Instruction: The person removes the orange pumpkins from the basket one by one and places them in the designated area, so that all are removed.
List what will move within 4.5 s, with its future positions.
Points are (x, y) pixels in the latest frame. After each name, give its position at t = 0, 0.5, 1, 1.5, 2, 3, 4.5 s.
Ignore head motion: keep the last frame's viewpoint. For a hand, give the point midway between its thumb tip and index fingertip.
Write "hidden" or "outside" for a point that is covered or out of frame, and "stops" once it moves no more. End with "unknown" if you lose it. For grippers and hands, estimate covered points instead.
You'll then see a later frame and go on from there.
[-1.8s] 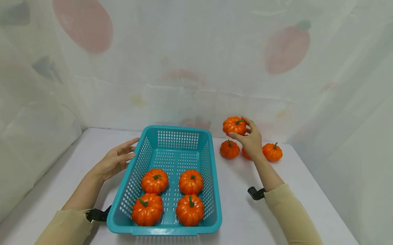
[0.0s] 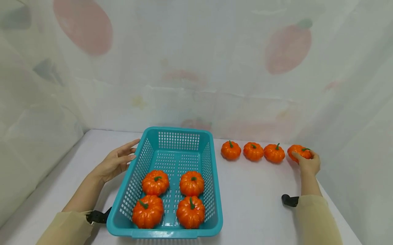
right hand: (301, 152) (298, 154) (298, 155) (306, 154) (315, 144) (239, 132) (183, 181)

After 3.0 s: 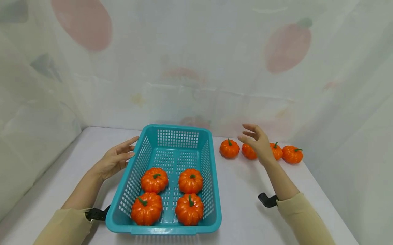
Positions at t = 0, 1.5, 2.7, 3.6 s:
small orange pumpkin: (190, 182) (190, 182) (186, 180) (183, 159)
right hand: (238, 131) (182, 178) (176, 182) (175, 155)

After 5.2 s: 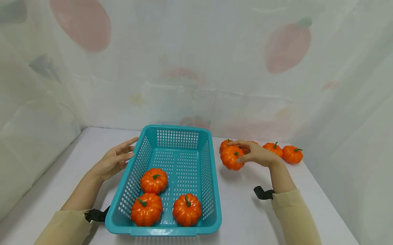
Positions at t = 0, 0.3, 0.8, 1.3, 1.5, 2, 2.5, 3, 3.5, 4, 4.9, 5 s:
small orange pumpkin: (233, 157) (236, 163) (236, 170) stops
right hand: (228, 153) (231, 159) (232, 165) (230, 166) (231, 166) (232, 165) (234, 161) (232, 150) (217, 147) (197, 151) (164, 168) (160, 170)

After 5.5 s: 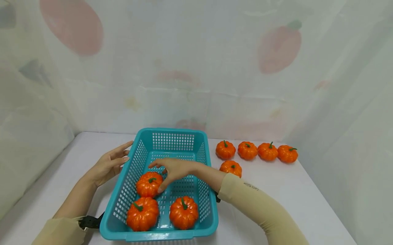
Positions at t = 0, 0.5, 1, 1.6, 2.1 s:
small orange pumpkin: (150, 185) (150, 185) (156, 185) (158, 174) (165, 162)
right hand: (147, 180) (145, 186) (151, 185) (151, 175) (159, 163)

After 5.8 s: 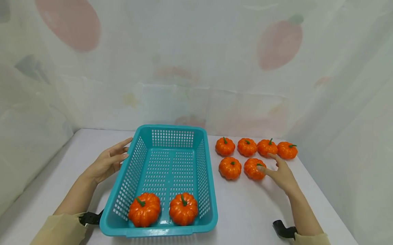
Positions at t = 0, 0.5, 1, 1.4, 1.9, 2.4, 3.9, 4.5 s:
small orange pumpkin: (184, 209) (184, 209) (184, 209) (184, 209) (184, 209) (184, 209) (178, 205) (183, 179)
right hand: (259, 161) (249, 160) (223, 175) (198, 186) (176, 199) (170, 209) (167, 207) (173, 177)

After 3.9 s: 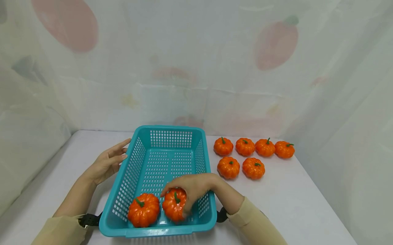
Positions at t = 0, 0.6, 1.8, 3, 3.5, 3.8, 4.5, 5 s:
small orange pumpkin: (177, 205) (182, 179) (250, 147) (279, 164) (277, 167) stops
right hand: (166, 207) (172, 177) (246, 142) (278, 160) (275, 163) (273, 163) (274, 162) (277, 160)

